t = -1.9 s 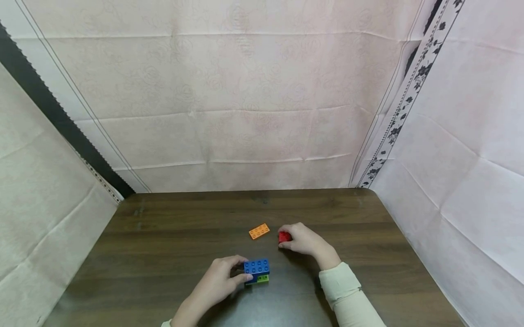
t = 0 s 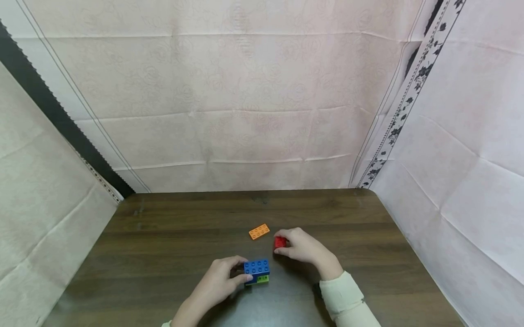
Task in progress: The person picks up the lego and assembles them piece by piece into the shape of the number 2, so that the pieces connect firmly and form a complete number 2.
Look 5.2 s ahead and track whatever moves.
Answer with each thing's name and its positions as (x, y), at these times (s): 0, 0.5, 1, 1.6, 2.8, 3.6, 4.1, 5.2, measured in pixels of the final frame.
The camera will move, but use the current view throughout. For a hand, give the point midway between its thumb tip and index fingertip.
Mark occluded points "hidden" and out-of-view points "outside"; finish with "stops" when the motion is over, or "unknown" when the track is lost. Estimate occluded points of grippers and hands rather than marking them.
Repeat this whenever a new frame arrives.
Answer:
red square lego brick: (280, 243) (277, 247) (274, 248) (271, 250) (265, 261) stops
right hand: (272, 246) (269, 251) (267, 253) (263, 257) (256, 267) (256, 266) (255, 268) (257, 271)

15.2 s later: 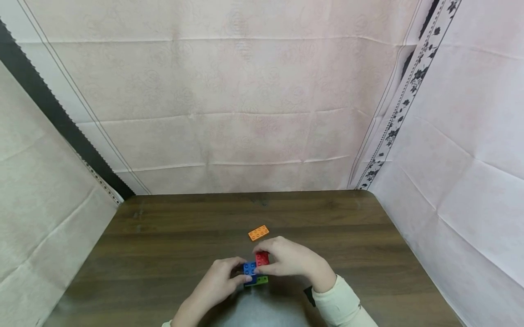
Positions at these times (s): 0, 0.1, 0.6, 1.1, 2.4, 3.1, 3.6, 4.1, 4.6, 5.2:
right hand: (252, 264) (252, 263) (251, 256) (248, 250) (251, 238) (255, 237) stops

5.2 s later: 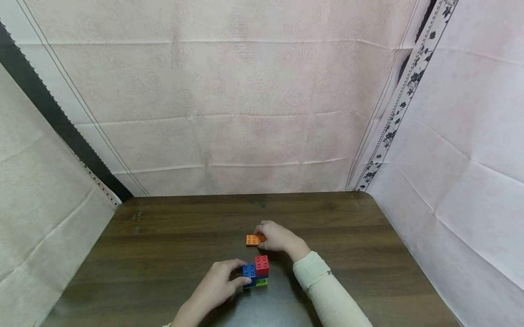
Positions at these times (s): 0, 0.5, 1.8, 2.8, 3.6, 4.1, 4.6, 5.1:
orange flat lego plate: (255, 240) (255, 239) (257, 239) (257, 240) (258, 248) (257, 256) (256, 259) (258, 260)
right hand: (254, 241) (254, 240) (255, 241) (256, 242) (257, 252) (256, 259) (255, 264) (257, 264)

